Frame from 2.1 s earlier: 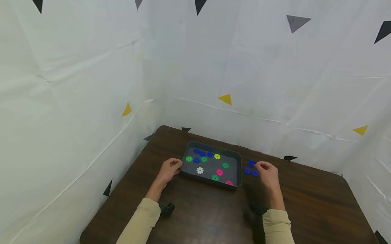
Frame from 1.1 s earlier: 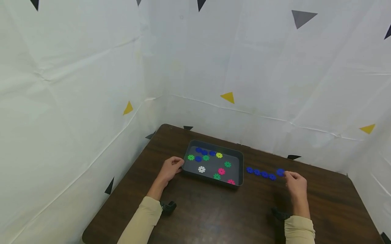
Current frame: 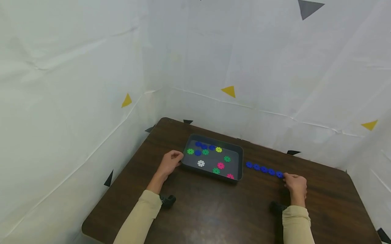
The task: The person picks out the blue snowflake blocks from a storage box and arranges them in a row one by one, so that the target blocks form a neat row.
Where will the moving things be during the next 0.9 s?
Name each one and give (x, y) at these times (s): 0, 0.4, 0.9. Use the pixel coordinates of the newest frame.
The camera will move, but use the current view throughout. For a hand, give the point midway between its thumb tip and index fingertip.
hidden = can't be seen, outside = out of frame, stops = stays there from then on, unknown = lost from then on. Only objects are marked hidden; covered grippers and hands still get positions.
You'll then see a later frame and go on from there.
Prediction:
right hand: (282, 174) (281, 172) (256, 157)

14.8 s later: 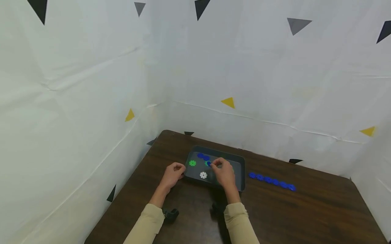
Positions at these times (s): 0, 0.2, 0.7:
blue snowflake block: (210, 163) (214, 165) (234, 164)
right hand: (213, 163) (218, 164) (237, 163)

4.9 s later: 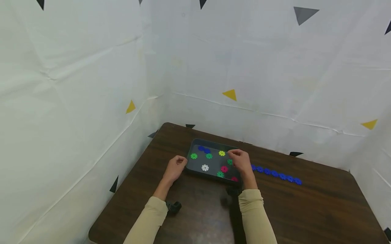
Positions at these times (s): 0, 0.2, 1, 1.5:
right hand: (228, 151) (219, 151) (209, 149) (208, 152)

